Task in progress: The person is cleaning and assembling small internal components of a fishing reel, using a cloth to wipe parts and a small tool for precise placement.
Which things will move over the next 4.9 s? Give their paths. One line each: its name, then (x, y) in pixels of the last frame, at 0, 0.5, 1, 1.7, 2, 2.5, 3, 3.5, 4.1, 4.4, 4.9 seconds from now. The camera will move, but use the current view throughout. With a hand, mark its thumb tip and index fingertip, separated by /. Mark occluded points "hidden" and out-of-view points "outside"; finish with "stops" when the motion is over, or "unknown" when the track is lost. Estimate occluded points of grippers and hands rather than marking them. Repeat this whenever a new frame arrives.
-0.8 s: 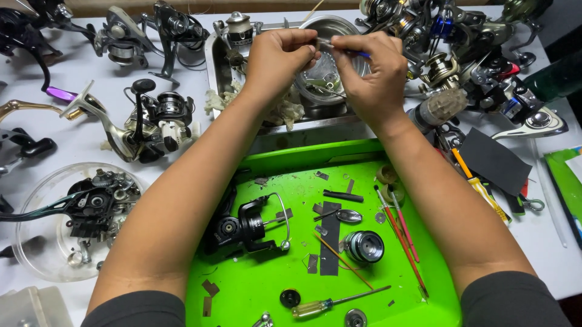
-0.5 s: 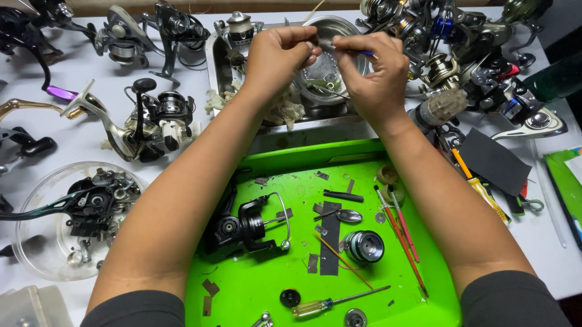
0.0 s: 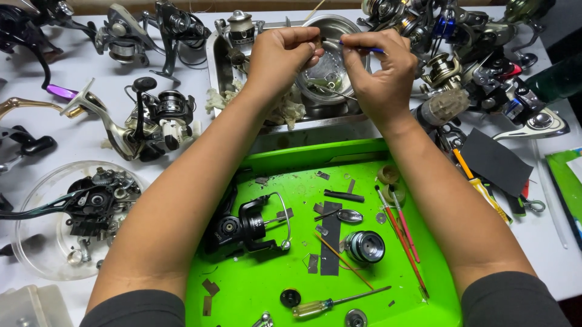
small blue-handled brush: (357, 47) (354, 49) (350, 53) (358, 49) (354, 53) (355, 50) (354, 49) (353, 49) (343, 58) stops
left hand: (317, 45)/(321, 32) (311, 48)/(321, 34) (312, 49)/(323, 34) (314, 31)/(322, 36) (313, 31)/(323, 37) (314, 33)/(322, 42) (316, 61)/(321, 45) (313, 56)/(320, 47) (315, 65)/(328, 62) (311, 58)/(329, 47) (315, 49)/(325, 43)
right hand: (346, 45)/(346, 40) (337, 49)/(336, 44) (335, 52)/(334, 50) (346, 47)/(343, 44) (343, 50)/(339, 49) (344, 50)/(340, 50) (343, 50)/(339, 50) (339, 48)/(336, 46) (336, 65)/(332, 61) (335, 68)/(330, 65) (336, 62)/(332, 61)

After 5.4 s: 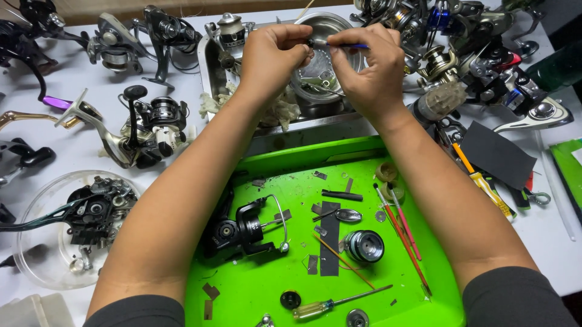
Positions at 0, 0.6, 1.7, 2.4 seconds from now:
right hand: (332, 45)/(330, 43) (331, 52)/(327, 51) (334, 59)/(330, 60) (344, 43)/(340, 43)

